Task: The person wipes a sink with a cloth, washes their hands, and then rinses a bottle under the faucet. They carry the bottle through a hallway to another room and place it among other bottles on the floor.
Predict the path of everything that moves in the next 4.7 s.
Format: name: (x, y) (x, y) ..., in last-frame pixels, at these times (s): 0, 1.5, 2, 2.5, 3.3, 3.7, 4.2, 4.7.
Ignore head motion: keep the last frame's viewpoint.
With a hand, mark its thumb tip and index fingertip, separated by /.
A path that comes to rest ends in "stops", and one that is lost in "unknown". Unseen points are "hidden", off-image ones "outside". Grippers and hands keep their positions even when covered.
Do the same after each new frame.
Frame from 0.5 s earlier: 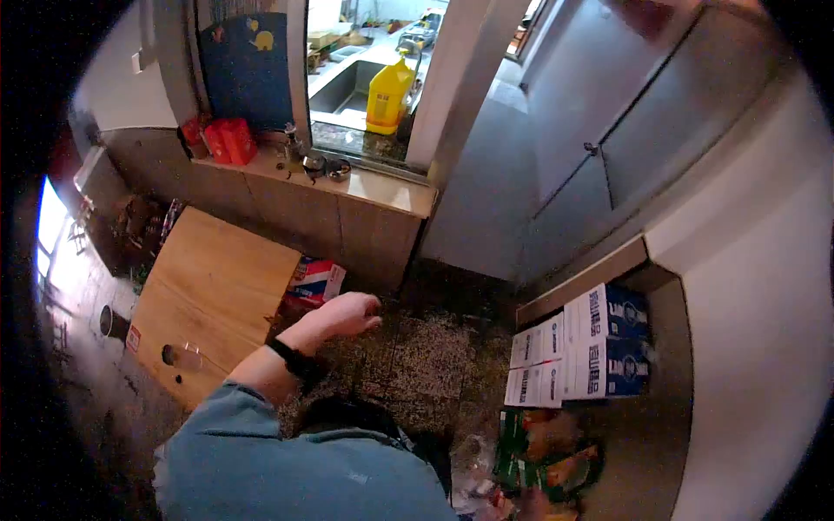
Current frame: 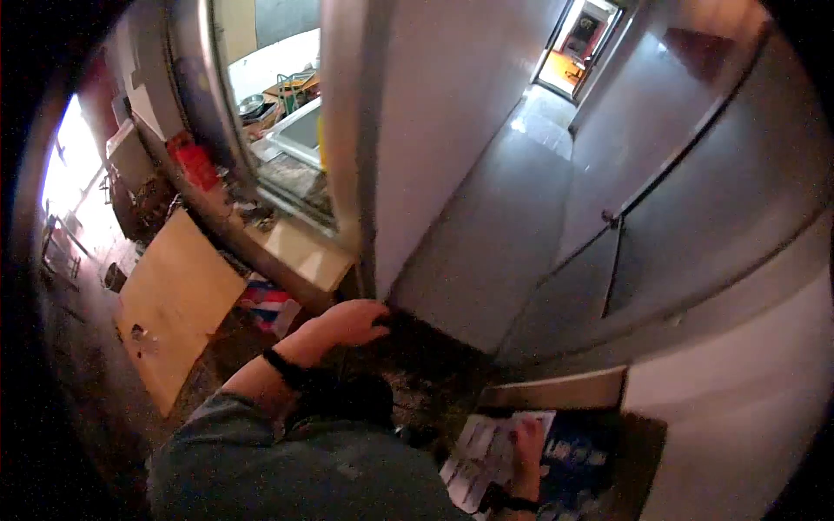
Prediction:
left hand: (385, 330)/(386, 312) (517, 98)/(508, 98) (555, 71)/(551, 70) (553, 56)/(547, 55) (568, 54)/(565, 54) (563, 48)/(560, 47) (554, 37)/(552, 34) (531, 20)/(530, 17)
right hand: (521, 422)/(523, 417) (581, 143)/(581, 147) (603, 188)/(604, 191) (596, 95)/(597, 97) (596, 96)/(595, 97) (577, 67)/(577, 69) (567, 51)/(566, 53) (539, 29)/(537, 29)

